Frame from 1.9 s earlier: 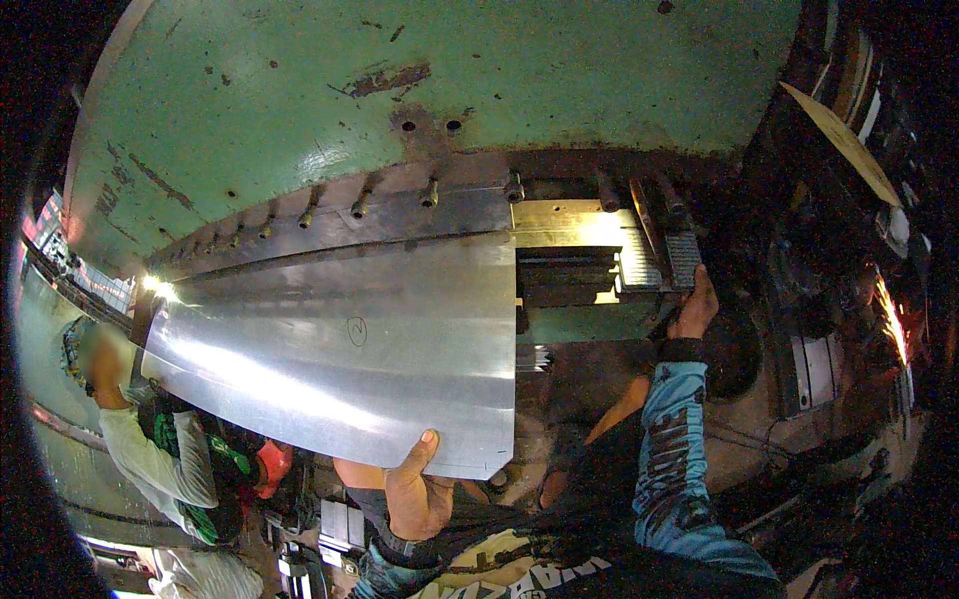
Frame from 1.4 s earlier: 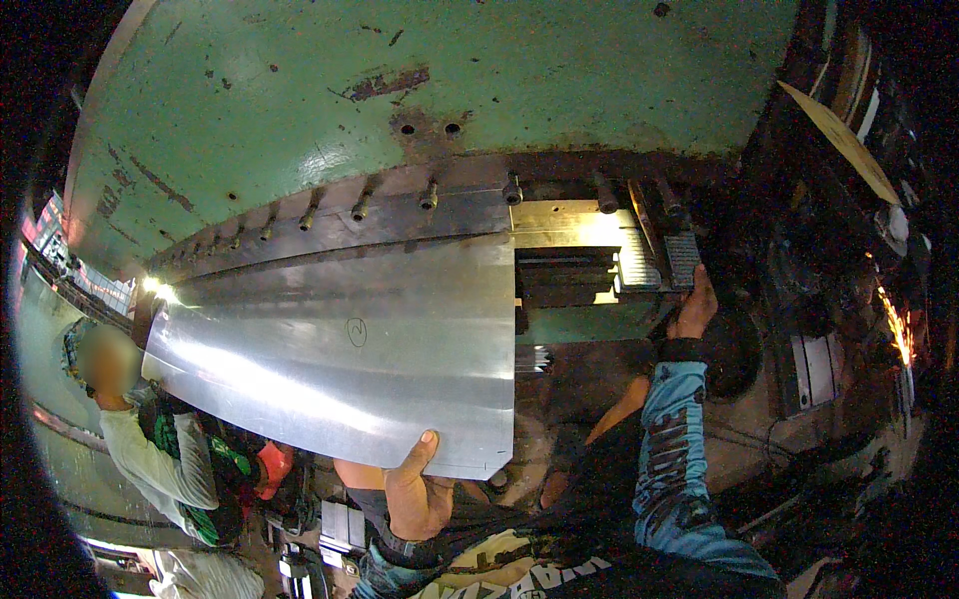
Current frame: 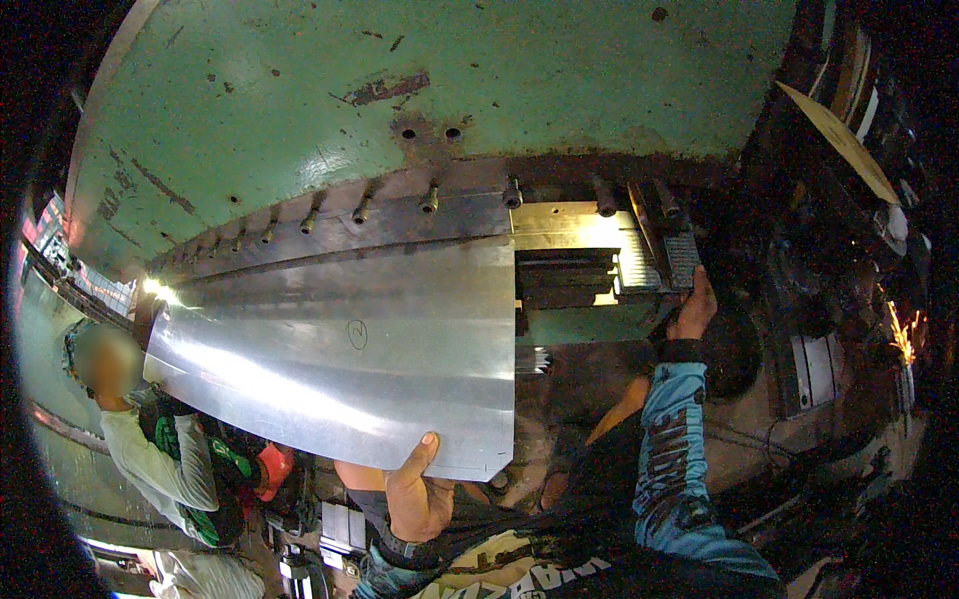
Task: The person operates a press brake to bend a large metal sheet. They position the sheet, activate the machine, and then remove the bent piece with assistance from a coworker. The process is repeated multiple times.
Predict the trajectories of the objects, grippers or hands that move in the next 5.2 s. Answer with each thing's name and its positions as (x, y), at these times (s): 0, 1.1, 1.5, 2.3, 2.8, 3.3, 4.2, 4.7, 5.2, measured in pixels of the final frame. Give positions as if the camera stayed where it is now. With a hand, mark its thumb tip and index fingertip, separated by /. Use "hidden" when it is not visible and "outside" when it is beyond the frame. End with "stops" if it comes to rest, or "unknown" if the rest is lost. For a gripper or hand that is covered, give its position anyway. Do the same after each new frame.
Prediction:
large silver metal sheet: hidden (344, 347) (299, 351) (289, 360) (324, 350) (284, 357) (318, 336) (313, 275) (323, 274)
right hand: (701, 266)/(690, 274) (704, 275)/(702, 271) (695, 252)/(691, 250) (697, 248)/(693, 245) (703, 264)/(698, 260) (698, 260)/(706, 250) (697, 262)/(690, 265) (690, 263)/(686, 264) (647, 278)/(672, 273)

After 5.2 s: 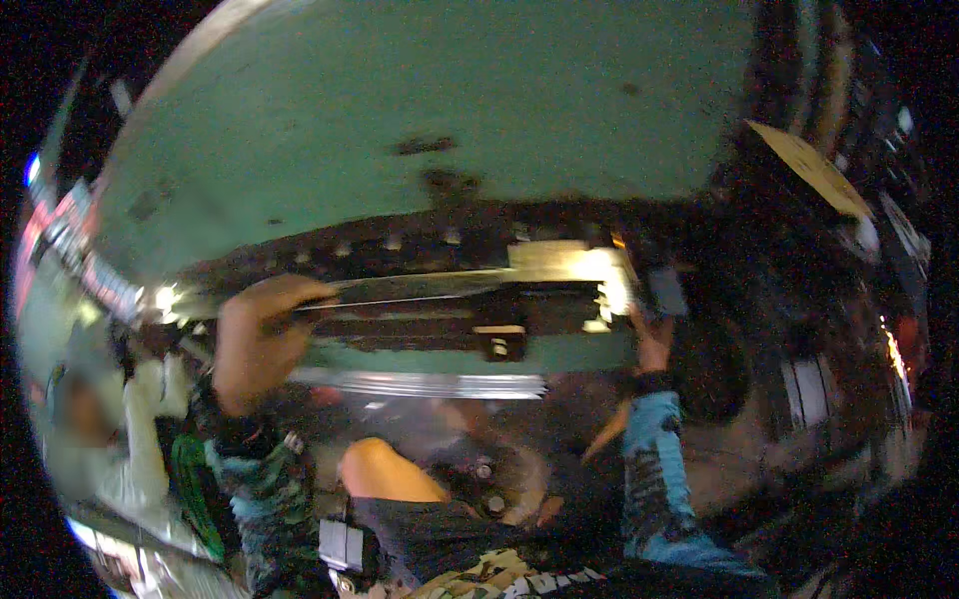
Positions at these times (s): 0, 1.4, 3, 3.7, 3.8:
large silver metal sheet: (342, 297) (341, 355) (241, 376) stops
left hand: (306, 321)/(325, 289) (388, 431)/(398, 408) (407, 477)/(396, 456) (256, 477)/(228, 447) (261, 474)/(233, 442)
right hand: (633, 309)/(659, 304) (636, 303)/(652, 303) stops

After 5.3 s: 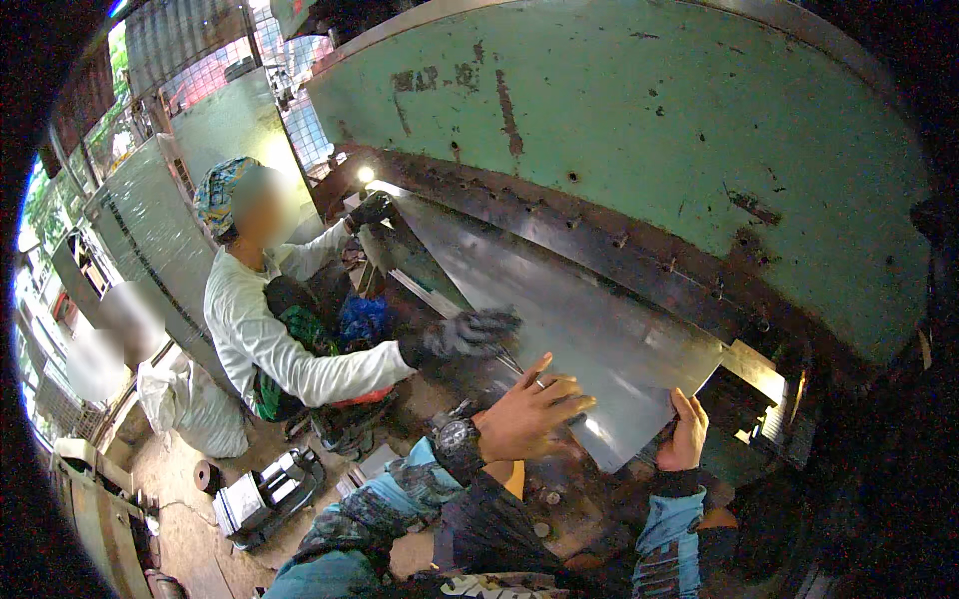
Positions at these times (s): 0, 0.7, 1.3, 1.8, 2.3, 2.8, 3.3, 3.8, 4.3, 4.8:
large silver metal sheet: (547, 317) (576, 345) (565, 346) (567, 347) (563, 343) (565, 341) (556, 336) stops
left hand: (570, 452)/(591, 404) (582, 493)/(588, 475) (586, 495)/(593, 477) (580, 501)/(588, 486) (586, 472)/(641, 457) (564, 471)/(644, 456) (548, 459)/(627, 448) (549, 459)/(627, 448) (549, 462)/(631, 445) (565, 479)/(630, 445)
right hand: (675, 391)/(673, 387) (698, 400)/(690, 397) (685, 364)/(713, 346) (705, 395)/(713, 392) (690, 395)/(688, 386) (681, 374)/(702, 355) (684, 379)/(702, 360) (687, 384)/(702, 366) (802, 470)/(807, 466) (809, 457)/(790, 465)

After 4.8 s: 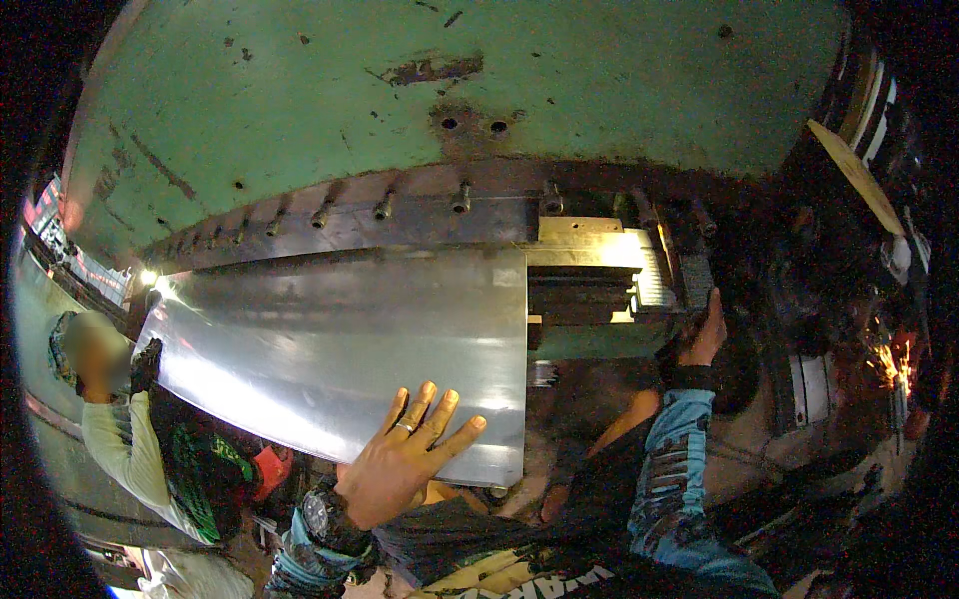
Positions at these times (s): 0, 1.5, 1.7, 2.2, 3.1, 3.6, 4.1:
left hand: (446, 481)/(481, 418) (425, 476)/(482, 418) stops

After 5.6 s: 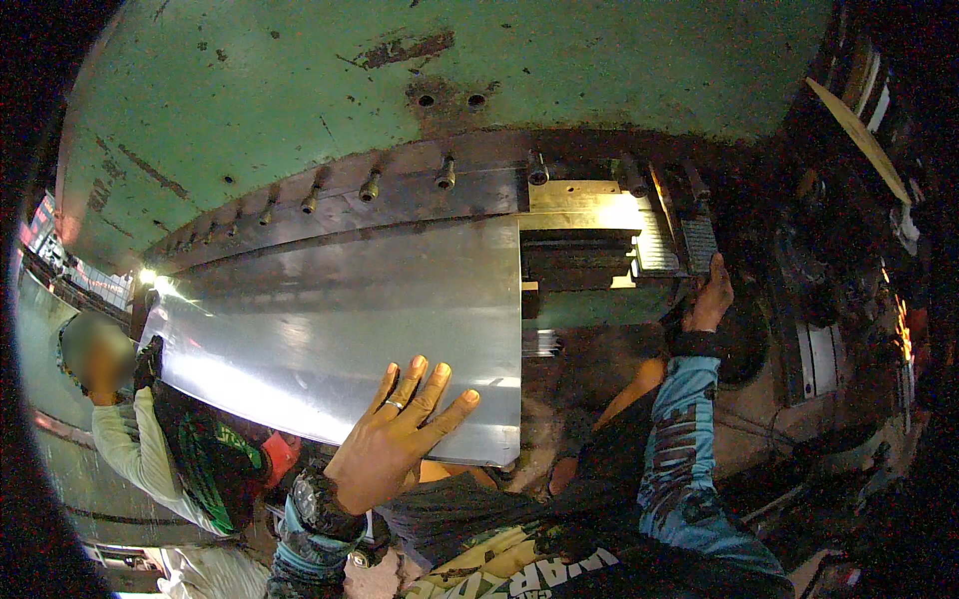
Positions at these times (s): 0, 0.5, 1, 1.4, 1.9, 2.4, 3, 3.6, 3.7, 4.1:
large silver metal sheet: (337, 325) (337, 325) (327, 346) (288, 338) (279, 345) stops
left hand: (413, 444)/(475, 391) (415, 446)/(475, 391) (441, 444)/(487, 391) (464, 430)/(504, 371) (473, 417)/(507, 365) stops
right hand: (716, 254)/(707, 262) (718, 254)/(707, 269) (714, 257)/(707, 254) (705, 229)/(697, 227) (701, 221)/(694, 219) (697, 219)/(690, 216) (694, 224)/(687, 220) (701, 231)/(695, 225) stops

